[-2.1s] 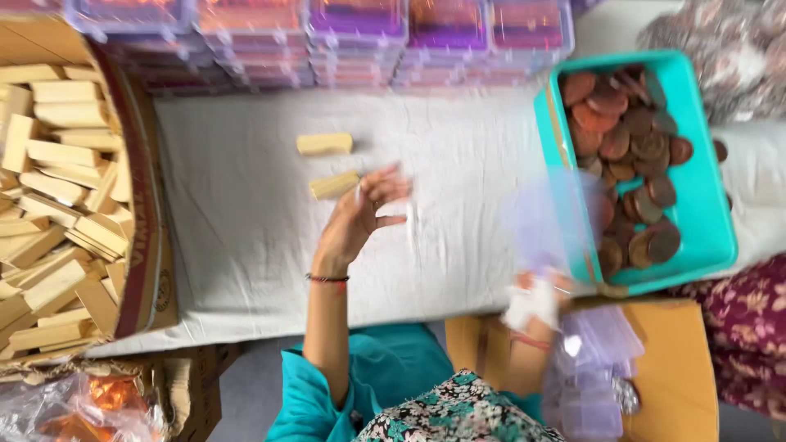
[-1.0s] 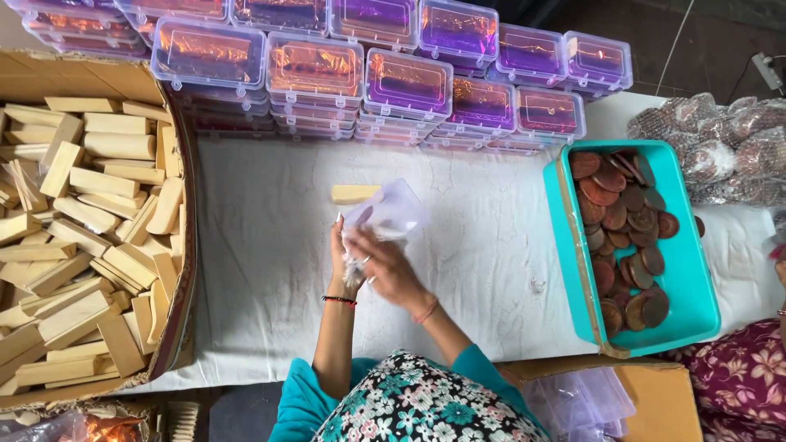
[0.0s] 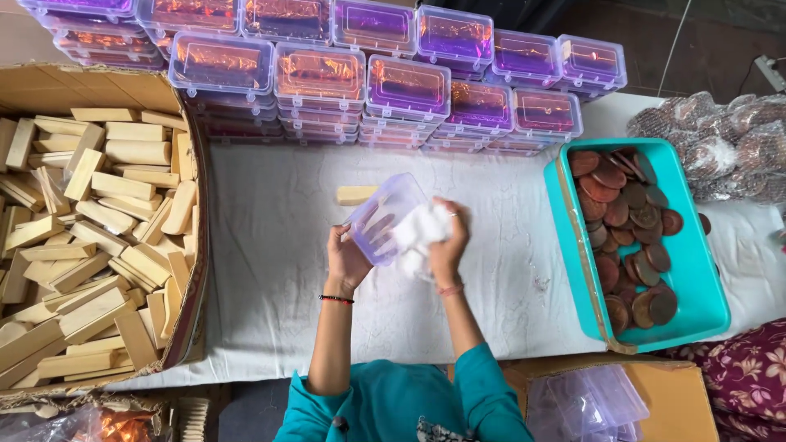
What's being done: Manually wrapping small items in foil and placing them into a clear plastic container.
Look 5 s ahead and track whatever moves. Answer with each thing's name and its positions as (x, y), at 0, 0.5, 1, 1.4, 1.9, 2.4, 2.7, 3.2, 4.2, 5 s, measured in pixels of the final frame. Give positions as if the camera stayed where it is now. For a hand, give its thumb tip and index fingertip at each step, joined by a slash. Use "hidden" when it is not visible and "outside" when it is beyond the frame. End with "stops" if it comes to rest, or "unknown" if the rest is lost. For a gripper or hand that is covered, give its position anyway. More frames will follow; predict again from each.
clear lilac hinged plastic box: (388, 219) (393, 227) (395, 225) (391, 209) (384, 206) (388, 213) (389, 207) (408, 255) (415, 229) (396, 202)
white wiping cloth: (420, 235) (390, 227) (389, 232) (379, 225) (371, 233) (366, 239) (372, 226) (437, 242) (447, 230) (444, 164)
left hand: (346, 225)/(376, 207) (353, 224)/(377, 216) (361, 220)/(382, 212) (347, 222)/(373, 208) (344, 216)/(370, 203) (347, 217)/(372, 205) (347, 216)/(371, 208) (373, 217)/(387, 203) (504, 433)/(556, 389) (502, 441)/outside
right hand: (434, 225)/(434, 205) (395, 222)/(390, 189) (406, 228)/(406, 197) (384, 246)/(378, 217) (375, 243)/(373, 210) (372, 243)/(365, 219) (369, 242)/(368, 207) (433, 236)/(426, 226) (456, 234)/(442, 225) (453, 173)/(434, 169)

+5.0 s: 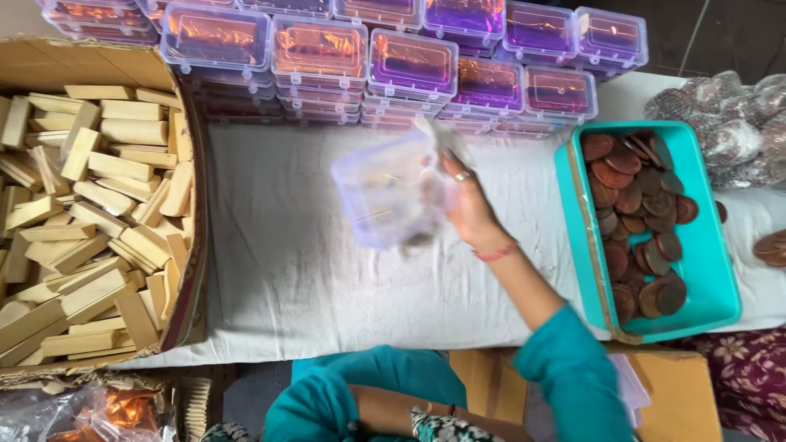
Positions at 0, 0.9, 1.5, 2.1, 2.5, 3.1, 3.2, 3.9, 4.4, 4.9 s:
clear lilac hinged plastic box: (391, 192) (362, 204) (377, 224) (367, 227) (380, 243) (380, 244) (376, 234) (342, 199) (374, 212) (352, 205)
white wiping cloth: (440, 153) (381, 257) (386, 216) (361, 258) (389, 188) (397, 185) (396, 177) (347, 244) (384, 227) (382, 209)
left hand: (494, 430)/(494, 436) (329, 194)/(362, 182) (340, 211)/(376, 203) (340, 213)/(371, 201) (360, 216)/(391, 210) (362, 216)/(393, 207) (357, 211)/(386, 204) (328, 200)/(337, 186) (344, 197)/(373, 183) (316, 195)/(347, 174)
right hand: (449, 162)/(430, 158) (402, 244)/(391, 226) (405, 223)/(401, 192) (376, 270)/(375, 260) (397, 213)/(393, 194) (407, 206)/(407, 187) (395, 219)/(391, 202) (360, 258)/(344, 240) (407, 233)/(393, 205) (385, 248)/(363, 219)

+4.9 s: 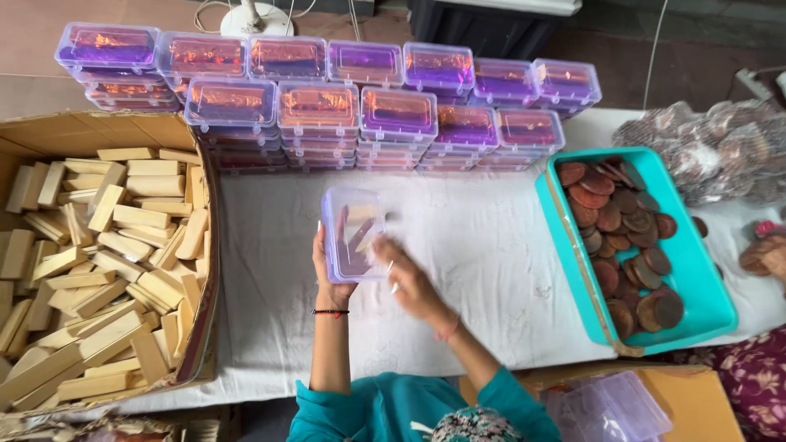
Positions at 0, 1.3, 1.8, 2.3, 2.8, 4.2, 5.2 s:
clear lilac hinged plastic box: (357, 235) (378, 238) (400, 237) (408, 283) (382, 244) (395, 252) (422, 265)
white wiping cloth: (384, 235) (409, 233) (453, 223) (440, 220) (402, 213) (445, 269) (480, 242)
left hand: (325, 227)/(352, 208) (356, 229)/(370, 222) (378, 235)/(378, 223) (399, 266)/(403, 249) (359, 237)/(367, 224) (381, 267)/(365, 223) (375, 268)/(377, 223)
right hand: (389, 270)/(368, 243) (408, 245)/(412, 217) (453, 232)/(459, 210) (468, 212)/(447, 200) (416, 256)/(417, 230) (439, 253)/(441, 249) (473, 228)/(472, 230)

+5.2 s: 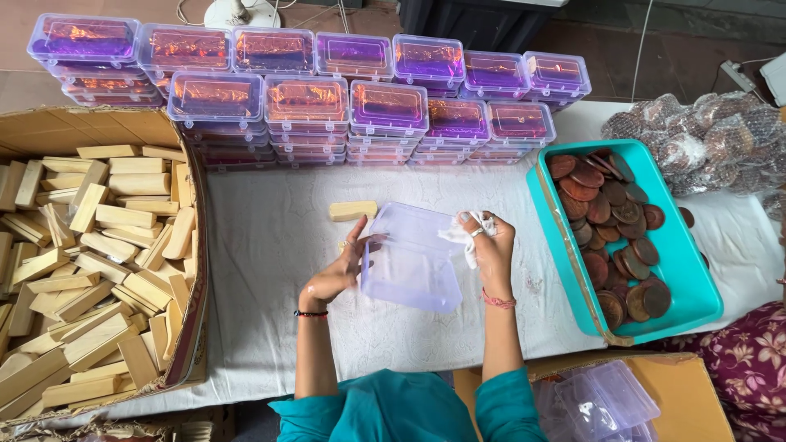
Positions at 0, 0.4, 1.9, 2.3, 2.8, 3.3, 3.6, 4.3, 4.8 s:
clear lilac hinged plastic box: (411, 258) (406, 263) (402, 244) (396, 244) (390, 243) (390, 240) (371, 224) (365, 230) (365, 222)
white wiping cloth: (468, 233) (466, 226) (378, 215) (382, 223) (410, 199) (382, 225) (359, 251) (386, 239) (367, 272)
left hand: (364, 261)/(365, 216) (379, 237)/(395, 241) (362, 230)/(378, 232) (355, 228)/(374, 228) (350, 226)/(372, 225) (347, 226)/(366, 225) (326, 223)/(347, 214) (323, 221)/(348, 215) (324, 228)/(345, 216)
right hand: (461, 220)/(460, 222) (447, 224)/(468, 213) (394, 250)/(380, 230) (400, 247)/(389, 232) (417, 225)/(409, 213) (397, 239)/(393, 231) (374, 267)/(370, 259) (397, 251)/(384, 235) (375, 276)/(376, 269)

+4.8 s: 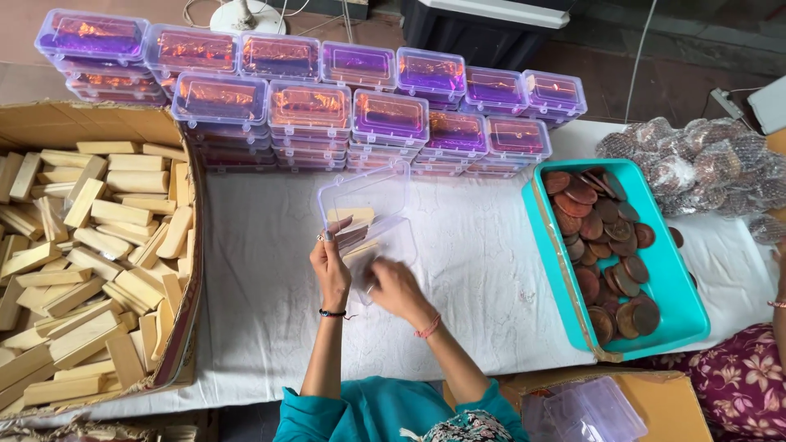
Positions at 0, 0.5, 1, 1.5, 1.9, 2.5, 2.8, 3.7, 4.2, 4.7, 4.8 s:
clear lilac hinged plastic box: (368, 228) (376, 228) (362, 231) (359, 230) (369, 232) (359, 223) (363, 220) (398, 253) (378, 232) (389, 221) (378, 222)
white wiping cloth: (367, 277) (363, 267) (389, 238) (389, 232) (380, 257) (359, 278) (354, 262) (374, 268) (393, 241) (418, 231) (395, 249)
left hand: (328, 232)/(348, 221) (330, 229)/(352, 218) (320, 226)/(343, 217) (330, 222)/(348, 215) (334, 227)/(350, 218) (313, 230)/(334, 220) (314, 230)/(337, 219) (356, 238)/(365, 228) (352, 245)/(360, 233) (360, 246)/(376, 234) (356, 249)/(372, 237)
right hand: (375, 282)/(375, 275) (366, 280)/(357, 269) (386, 263)/(381, 240) (394, 266)/(389, 236) (376, 268)/(378, 262) (378, 280)/(374, 273) (364, 284)/(360, 276) (380, 287)/(377, 274) (399, 276)/(390, 252) (403, 255)/(409, 229) (394, 263)/(400, 235)

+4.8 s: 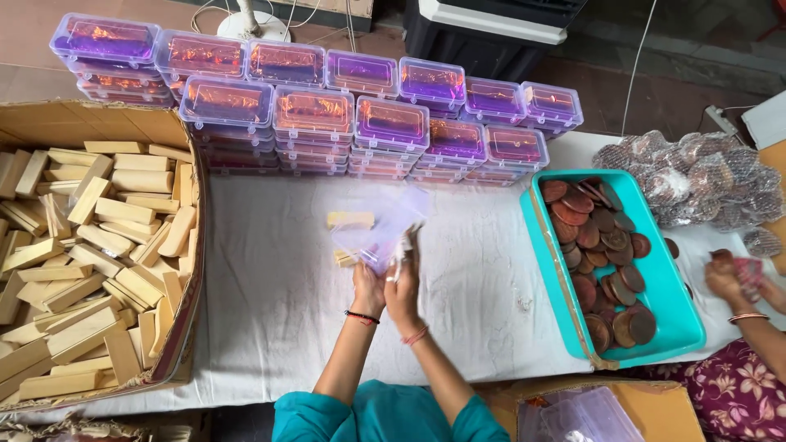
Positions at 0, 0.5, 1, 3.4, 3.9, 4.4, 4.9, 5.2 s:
clear lilac hinged plastic box: (383, 226) (285, 259) (231, 336) (236, 326) stops
white wiping cloth: (400, 252) (395, 323) (401, 319) hidden hidden (394, 325) (395, 352) (439, 349)
orange and silver foil sheet: hidden hidden hidden outside outside outside (321, 340) (360, 354)
left hand: (361, 253)/(376, 242) (268, 273)/(267, 259) (224, 348)/(203, 357) outside outside outside (320, 349)/(313, 343) (353, 317)/(356, 323)
right hand: (398, 266)/(406, 238) (396, 324)/(388, 317) (408, 318)/(397, 318) unknown

